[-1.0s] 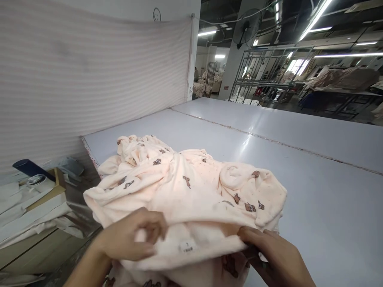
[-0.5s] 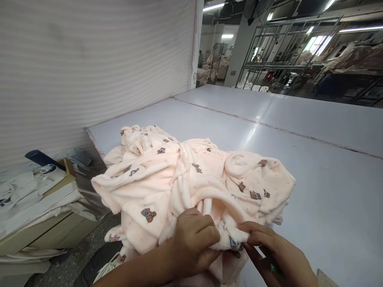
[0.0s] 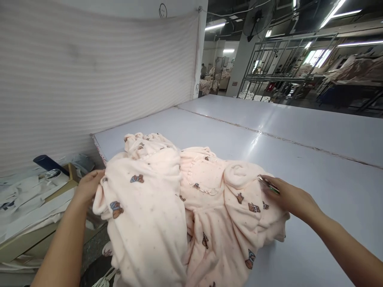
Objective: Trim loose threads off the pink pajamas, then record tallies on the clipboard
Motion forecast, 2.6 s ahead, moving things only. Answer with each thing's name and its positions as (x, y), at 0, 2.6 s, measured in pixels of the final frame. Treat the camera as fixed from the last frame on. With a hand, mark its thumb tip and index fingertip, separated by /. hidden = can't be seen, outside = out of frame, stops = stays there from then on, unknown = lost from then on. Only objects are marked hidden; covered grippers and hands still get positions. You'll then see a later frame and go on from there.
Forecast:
green-handled thread snips: (271, 187) (235, 281)
pink fleece pajama garment: (147, 211) (119, 205)
pink fleece pajama garment: (233, 211) (187, 211)
left hand: (109, 170)/(106, 176) (194, 262)/(206, 274)
right hand: (265, 185)/(263, 181) outside/(217, 263)

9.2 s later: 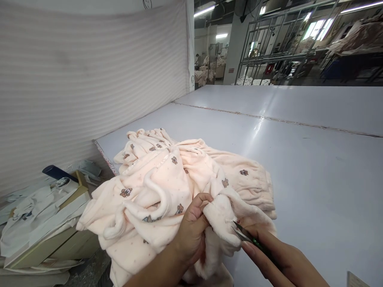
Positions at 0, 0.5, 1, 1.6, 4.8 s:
pink fleece pajama garment: (224, 211) (225, 211) (222, 211) (243, 203) (164, 167)
left hand: (216, 210)/(210, 202) (216, 210)/(212, 203) (214, 208)/(211, 204) (240, 262)/(235, 200) (192, 215)/(188, 203)

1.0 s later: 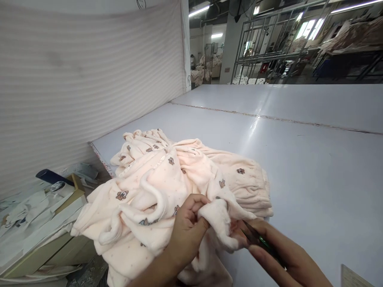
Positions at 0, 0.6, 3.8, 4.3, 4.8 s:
green-handled thread snips: hidden (321, 235) hidden hidden (372, 266)
pink fleece pajama garment: (218, 211) (238, 202) (159, 167) stops
pink fleece pajama garment: hidden hidden (227, 201) (238, 198) (252, 195)
left hand: (210, 208)/(208, 204) (236, 263)/(231, 200) (191, 215)/(186, 204) unknown

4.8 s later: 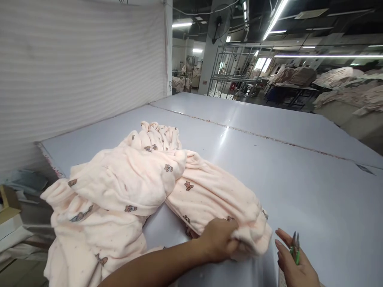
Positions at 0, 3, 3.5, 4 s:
green-handled thread snips: (295, 250) hidden hidden (276, 240)
pink fleece pajama garment: (218, 199) (197, 214) (197, 214) (212, 208)
left hand: (240, 244)/(240, 237) (199, 234)/(193, 224) (199, 239)/(196, 231) (162, 209)/(163, 205)

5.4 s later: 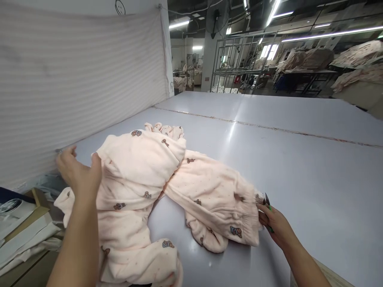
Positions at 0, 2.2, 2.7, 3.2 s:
green-handled thread snips: (268, 211) hidden hidden (293, 227)
pink fleece pajama garment: (144, 163) (132, 168) stops
pink fleece pajama garment: (215, 195) (201, 202) (200, 201) (217, 194)
left hand: (111, 156)/(107, 146) (210, 221)/(202, 214) (179, 212)/(182, 212) (252, 242)/(245, 218)

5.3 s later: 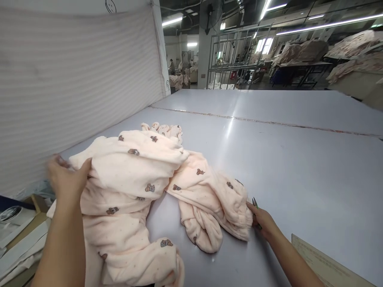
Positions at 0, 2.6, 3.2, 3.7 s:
green-handled thread snips: (256, 209) hidden (239, 245) (286, 223)
pink fleece pajama garment: (212, 191) (201, 212) (202, 212) (209, 203)
left hand: (89, 160)/(75, 154) (200, 206)/(198, 197) (198, 203)/(195, 200) (173, 194)/(177, 191)

